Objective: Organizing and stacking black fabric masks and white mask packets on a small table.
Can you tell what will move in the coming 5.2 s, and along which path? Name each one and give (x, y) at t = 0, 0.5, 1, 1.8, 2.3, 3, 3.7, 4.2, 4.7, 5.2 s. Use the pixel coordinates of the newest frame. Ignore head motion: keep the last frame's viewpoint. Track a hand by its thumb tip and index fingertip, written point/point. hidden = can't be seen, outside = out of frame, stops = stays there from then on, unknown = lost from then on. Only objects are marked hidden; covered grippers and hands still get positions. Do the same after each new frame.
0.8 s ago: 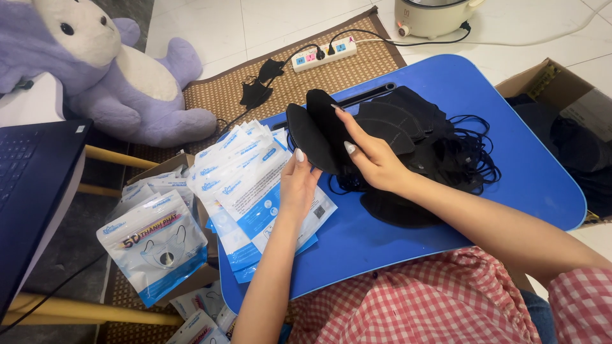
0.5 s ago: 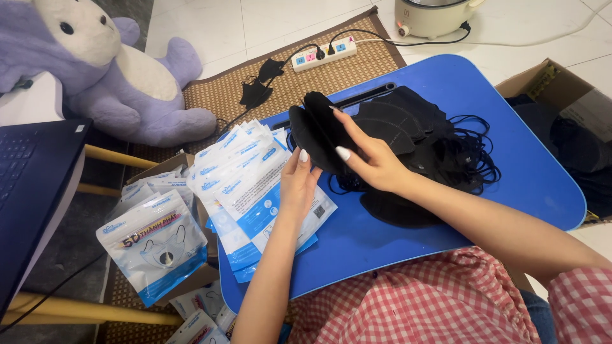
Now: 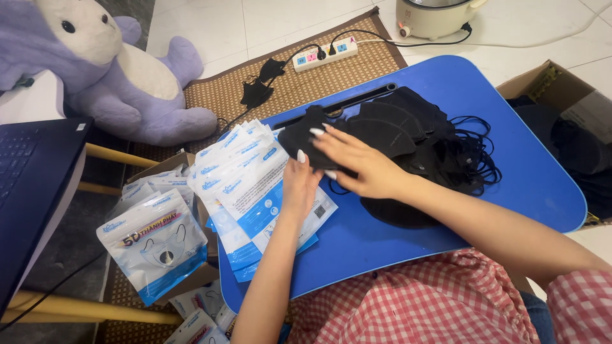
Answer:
stack of black fabric masks: (310, 140) (307, 135) (321, 143) (329, 129) (312, 145) (340, 110) (330, 118) (325, 150) (333, 163) (331, 154)
white and blue mask packet: (274, 199) (274, 199) (274, 199) (274, 199) (274, 199) (281, 203) (291, 209) (304, 206) (294, 203) (309, 204)
left hand: (308, 148)/(308, 129) (299, 143)/(295, 129) (304, 164)/(297, 136) (314, 148)/(291, 128) (304, 148)/(310, 146) (258, 192)/(248, 173) (262, 187)/(270, 187) (287, 176)/(297, 168) (294, 177)/(301, 178) (305, 175)/(310, 176)
right hand: (330, 171)/(316, 142) (334, 145)/(338, 139) (341, 155)/(341, 132) (343, 135)/(339, 123) (338, 167)/(324, 130) (354, 120)/(349, 127) (348, 131)/(339, 132) (344, 147)/(342, 155) (349, 160)/(342, 152) (343, 151)/(335, 152)

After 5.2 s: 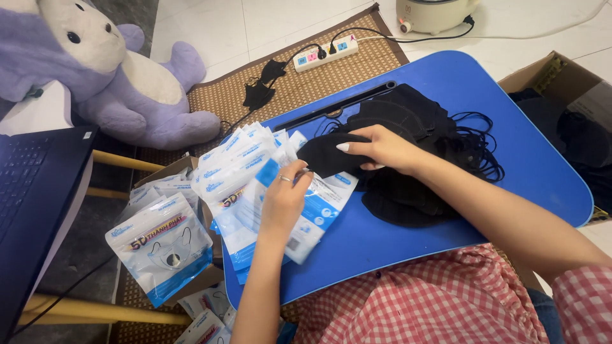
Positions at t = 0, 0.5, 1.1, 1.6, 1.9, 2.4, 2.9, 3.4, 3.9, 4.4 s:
stack of black fabric masks: (330, 154) (332, 167) (329, 171) (325, 161) hidden hidden hidden hidden hidden hidden
white and blue mask packet: (308, 204) (312, 199) (310, 209) (317, 202) (318, 200) (310, 165) (322, 163) (114, 173) hidden hidden
left hand: (305, 176)/(310, 177) (316, 174)/(319, 172) (290, 171)/(287, 165) (290, 176)/(290, 170) (290, 175)/(298, 174) (263, 168)/(269, 153) (321, 174)/(311, 157) (155, 197)/(127, 200) (117, 301)/(106, 313) (286, 145)/(284, 124)
right hand: (342, 151)/(334, 152) (340, 170)/(331, 171) (341, 171)/(331, 165) (339, 163)/(330, 153) (333, 172)/(323, 164) (332, 159)/(333, 141) (330, 156)/(331, 147) (347, 129)/(337, 121) (374, 89)/(367, 86) (370, 151)/(369, 104)

